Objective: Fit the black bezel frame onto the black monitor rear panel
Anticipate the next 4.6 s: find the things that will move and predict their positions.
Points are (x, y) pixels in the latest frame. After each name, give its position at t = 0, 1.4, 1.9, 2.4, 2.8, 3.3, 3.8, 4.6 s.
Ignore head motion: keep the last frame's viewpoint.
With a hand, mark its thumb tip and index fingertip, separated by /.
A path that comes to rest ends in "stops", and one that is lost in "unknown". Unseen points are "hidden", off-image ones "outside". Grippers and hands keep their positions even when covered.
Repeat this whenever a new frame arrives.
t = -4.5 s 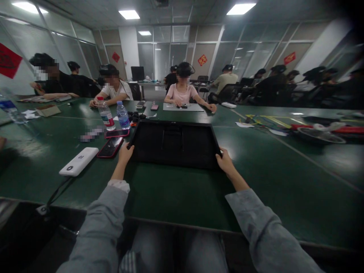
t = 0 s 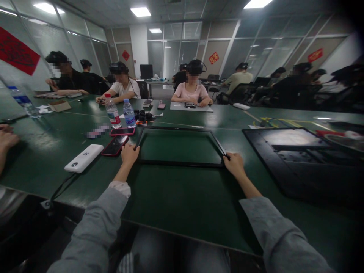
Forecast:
left hand: (138, 147)/(137, 146) (138, 148)/(136, 146) (139, 148)/(136, 146) (139, 148)/(136, 146) (139, 148)/(136, 146) (139, 148)/(137, 146) (148, 149)/(147, 144) (154, 159)/(151, 154)

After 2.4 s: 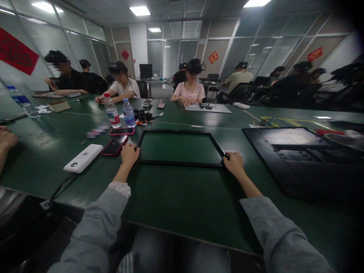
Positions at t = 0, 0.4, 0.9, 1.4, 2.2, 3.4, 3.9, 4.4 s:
black bezel frame: (178, 147) (178, 147) (178, 147) (178, 147) (177, 143) (185, 113) (187, 111) (190, 112)
black monitor rear panel: (307, 160) (307, 160) (307, 160) (307, 160) (307, 160) hidden hidden (218, 144)
left hand: (138, 148)/(136, 146) (138, 148)/(136, 146) (138, 148)/(136, 146) (148, 148)/(147, 144) (154, 159)/(150, 154) (149, 146)/(145, 147) (149, 145)/(145, 146) (152, 146)/(147, 146)

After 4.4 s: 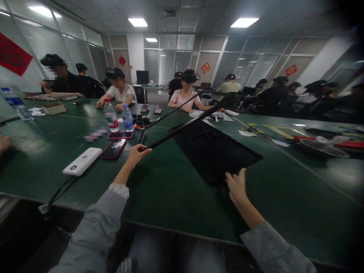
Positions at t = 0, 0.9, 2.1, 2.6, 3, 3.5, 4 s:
black bezel frame: (187, 119) (184, 139) (180, 146) stops
black monitor rear panel: (212, 148) (183, 146) (181, 147) stops
left hand: (152, 150)/(147, 149) (154, 158)/(149, 153) (141, 148)/(137, 143) (137, 147)/(135, 146) (138, 147)/(138, 142) (139, 147)/(138, 144) (139, 148)/(136, 146)
right hand: (224, 172)/(243, 165) (225, 153)/(226, 150) (221, 159)/(222, 155) stops

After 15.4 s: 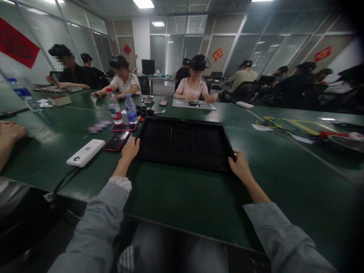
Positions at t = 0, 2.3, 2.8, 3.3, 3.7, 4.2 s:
black bezel frame: (183, 143) (307, 157) (303, 147) (251, 131) (210, 126) (199, 127)
black monitor rear panel: (183, 143) (311, 159) (304, 158) stops
left hand: (139, 140)/(136, 139) (139, 139)/(142, 140) (141, 140)/(143, 141) (139, 137)/(139, 134) (141, 136)/(134, 131) (139, 134)/(133, 129)
right hand: (229, 158)/(232, 151) (322, 180)/(345, 167) (296, 174)/(346, 163) (264, 156)/(296, 146) (249, 147)/(269, 136) (250, 148)/(274, 135)

